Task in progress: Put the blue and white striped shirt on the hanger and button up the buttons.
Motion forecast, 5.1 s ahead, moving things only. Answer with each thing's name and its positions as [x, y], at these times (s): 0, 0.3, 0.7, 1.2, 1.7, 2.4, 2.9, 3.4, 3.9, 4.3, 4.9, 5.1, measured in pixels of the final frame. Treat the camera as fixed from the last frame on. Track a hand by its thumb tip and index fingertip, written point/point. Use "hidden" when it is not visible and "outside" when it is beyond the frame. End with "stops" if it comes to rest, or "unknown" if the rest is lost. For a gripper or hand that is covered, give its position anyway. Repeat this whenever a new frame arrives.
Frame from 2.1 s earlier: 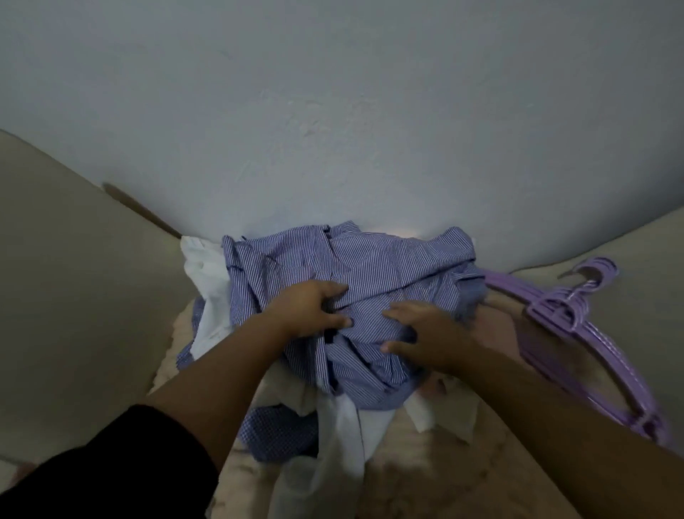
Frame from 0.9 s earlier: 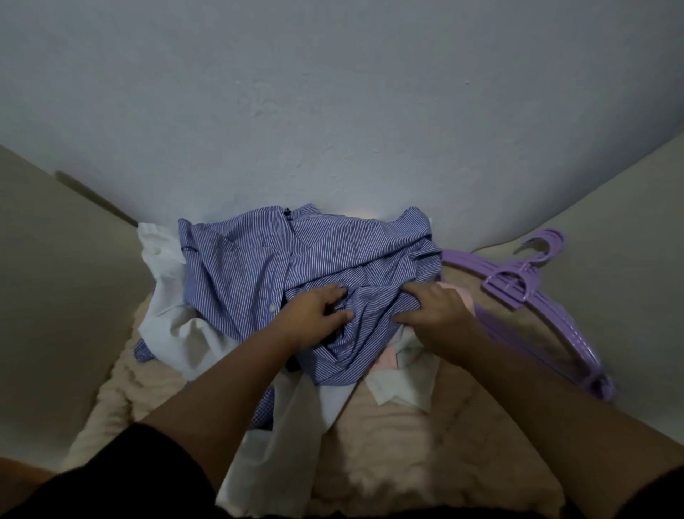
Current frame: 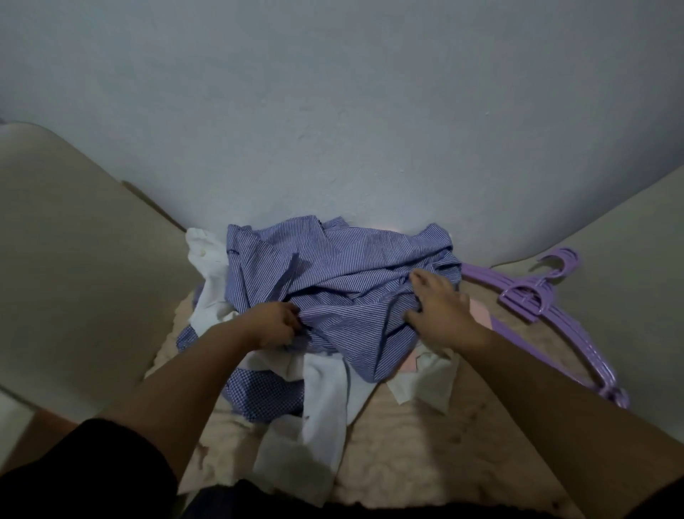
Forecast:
blue and white striped shirt: [344, 284] [331, 285] [328, 259] [336, 228] [420, 358] [464, 360] [467, 358] [516, 356] [518, 329] [498, 247] [498, 258] [475, 245]
left hand: [294, 330]/[307, 325] [281, 335]/[285, 332] [299, 257]/[305, 255] [354, 278]/[352, 286] [422, 141]/[438, 143] [450, 210]/[434, 202] [457, 202]/[443, 188] [511, 140]/[506, 149] [571, 187]/[587, 218] outside/[453, 6] [371, 247]/[406, 214] [284, 125]/[322, 108]
right hand: [402, 307]/[409, 267] [366, 318]/[362, 280] [309, 283]/[316, 287] [378, 162]/[376, 172] [410, 234]/[412, 240] [589, 150]/[587, 221] [498, 271]/[471, 279] [551, 124]/[504, 120] [590, 48]/[538, 60] outside outside outside

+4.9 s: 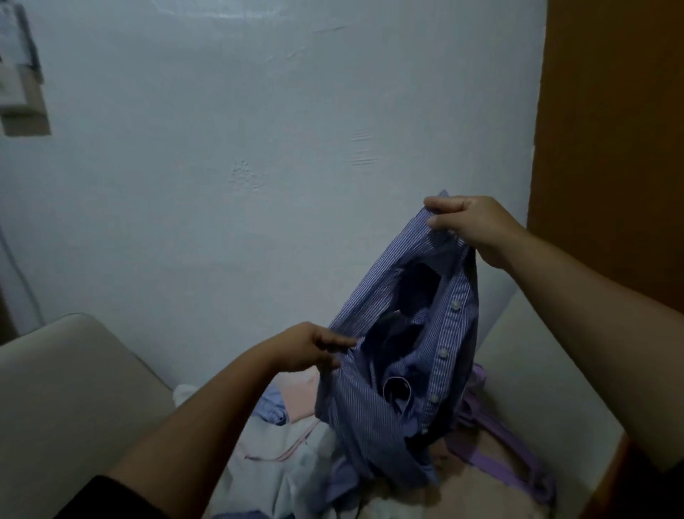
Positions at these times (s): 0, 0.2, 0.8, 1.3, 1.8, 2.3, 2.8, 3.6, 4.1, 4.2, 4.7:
blue and white striped shirt: [398, 358] [382, 351] [378, 346] [363, 425] [350, 459] [364, 474] [368, 516] [373, 498] [371, 513] [369, 514] [362, 506]
purple plastic hanger: [468, 415] [468, 415] [468, 415] [468, 415] [468, 415] [468, 415] [468, 415] [465, 409] [413, 396] [401, 402] [392, 413]
left hand: [336, 365]/[353, 345] [288, 307]/[308, 299] [255, 271]/[287, 253] [253, 353]/[276, 333] [269, 399]/[285, 380] [343, 381]/[332, 361] [387, 471]/[361, 447] [386, 457]/[361, 417] [313, 444]/[279, 420] [302, 446]/[268, 425] [300, 426]/[266, 408]
right hand: [429, 224]/[422, 203] [458, 229]/[438, 219] [481, 200]/[468, 166] [447, 331]/[439, 303] [404, 382]/[395, 362] [404, 402]/[406, 391] [482, 488]/[502, 453] [480, 458]/[510, 451] [444, 452]/[445, 402] [439, 459]/[439, 405] [422, 455]/[429, 403]

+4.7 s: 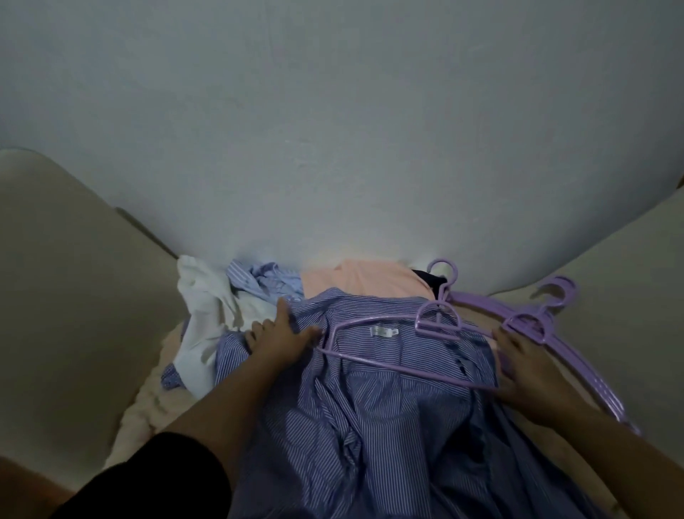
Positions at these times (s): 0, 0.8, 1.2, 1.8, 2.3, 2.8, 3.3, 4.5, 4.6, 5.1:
blue and white striped shirt: [385, 417] [376, 436] [369, 429] [388, 428] [384, 403] [361, 422] [373, 441] [371, 470] stops
purple plastic hanger: [437, 324] [384, 318] [367, 331] [368, 331] [349, 304] [354, 320] stops
left hand: [319, 323]/[280, 295] [336, 307]/[333, 290] [330, 355]/[302, 309] [367, 387]/[365, 307] [359, 349]/[339, 289] [340, 375]/[297, 323] [364, 471]/[336, 426] [364, 475]/[359, 462] [354, 489]/[343, 484] [367, 453]/[370, 449]
right hand: [473, 385]/[494, 324] [421, 385]/[438, 319] [395, 387]/[416, 327] [450, 352]/[458, 338] [446, 289]/[443, 274] [382, 399]/[404, 355] [385, 449]/[390, 414] [379, 426]/[379, 427] [378, 436]/[378, 438] [381, 438]/[381, 434]

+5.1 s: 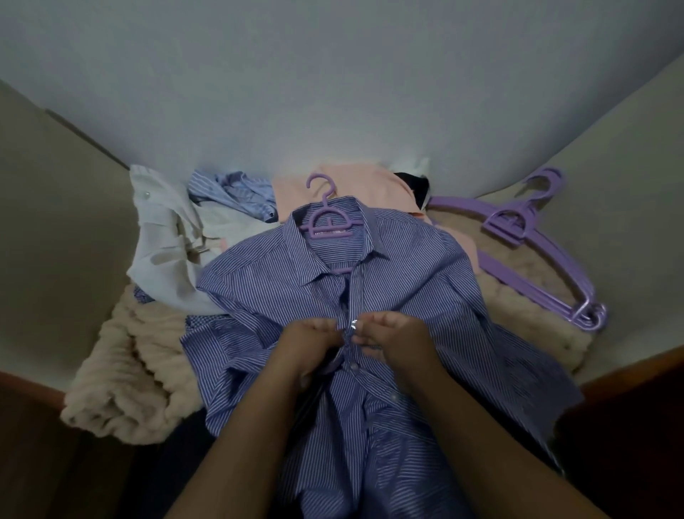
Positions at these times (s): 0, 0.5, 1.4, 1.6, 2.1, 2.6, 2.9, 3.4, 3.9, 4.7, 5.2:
blue and white striped shirt: [351, 353] [350, 357] [351, 360] [351, 360] [350, 362] [351, 362] [350, 363] [347, 349] [341, 330] [337, 313] [336, 294]
purple plastic hanger: [330, 227] [330, 227] [330, 227] [330, 227] [330, 227] [330, 227] [330, 227] [330, 227] [330, 227] [342, 213] [347, 201]
left hand: [343, 340]/[345, 335] [335, 326]/[336, 321] [344, 337]/[352, 330] [344, 334]/[351, 330] [351, 336]/[350, 326] [356, 341]/[349, 330] [345, 324]/[348, 330] [281, 292]/[251, 273] [265, 258]/[271, 268] [266, 238]/[269, 246] [260, 208]/[263, 214]
right hand: [355, 324]/[354, 321] [354, 324]/[351, 323] [355, 328]/[352, 326] [358, 325]/[353, 324] [362, 323]/[346, 312] [353, 316]/[353, 308] [355, 317]/[356, 309] [367, 289]/[382, 303] [367, 278]/[368, 262] [359, 272]/[358, 287] [394, 215]/[373, 214]

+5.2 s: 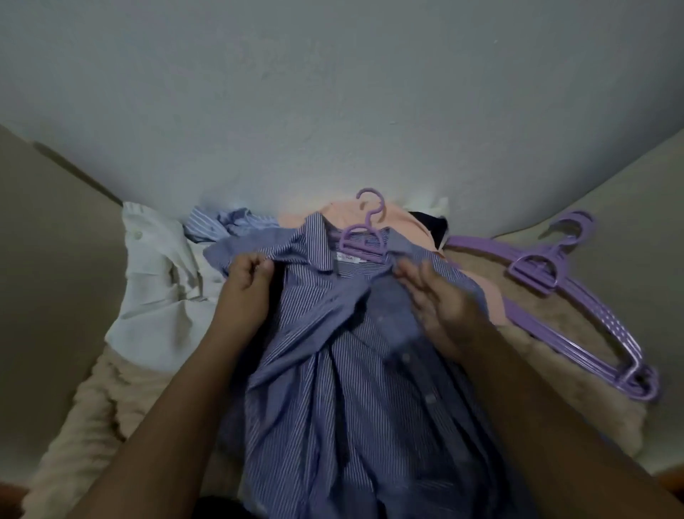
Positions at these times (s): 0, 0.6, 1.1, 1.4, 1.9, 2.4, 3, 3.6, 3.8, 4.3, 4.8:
blue and white striped shirt: [353, 358] [368, 367] [381, 396] [389, 417] [385, 430] [395, 411] [380, 410] [367, 388] [365, 385] [365, 388] [375, 391]
left hand: [268, 258]/[270, 264] [294, 363]/[275, 339] [281, 386]/[274, 372] [321, 395]/[306, 367] [335, 495]/[327, 445] [360, 375]/[327, 351] [363, 420]/[344, 390] [344, 407]/[340, 396] [346, 404]/[338, 392] [347, 404]/[339, 393] [359, 406]/[354, 395]
right hand: [418, 267]/[394, 264] [414, 372]/[400, 387] [409, 414]/[399, 412] [426, 412]/[405, 425] [431, 482]/[401, 514] [426, 410]/[398, 450] [433, 402]/[401, 433] [382, 396]/[374, 398] [383, 393]/[378, 404] [380, 398]/[374, 414] [374, 413]/[373, 414]

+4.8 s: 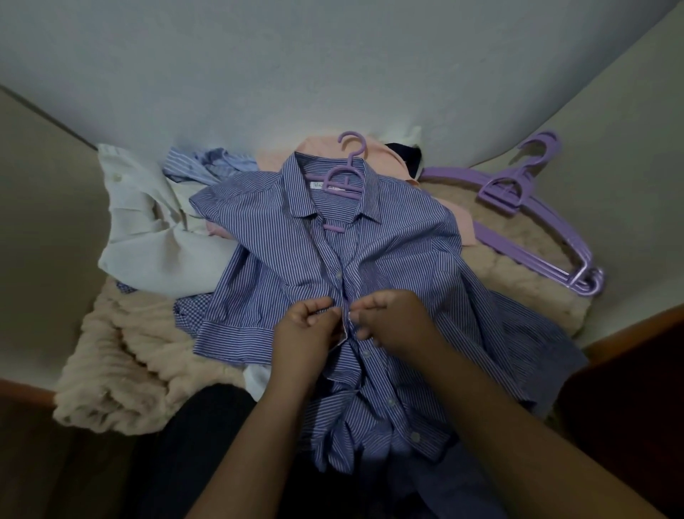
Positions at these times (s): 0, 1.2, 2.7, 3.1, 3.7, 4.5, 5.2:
blue and white striped shirt: [351, 294] [352, 292] [359, 293] stops
left hand: [338, 308]/[333, 301] [347, 313]/[335, 299] [350, 317]/[336, 301] [356, 318]/[338, 298] [357, 312]/[344, 296] [367, 329]/[348, 301] [358, 320]/[338, 301]
right hand: [350, 313]/[349, 311] [358, 311]/[349, 303] [372, 317]/[368, 315] [373, 319]/[368, 320] [373, 319]/[371, 316] [370, 317]/[359, 309] [380, 320]/[359, 317]

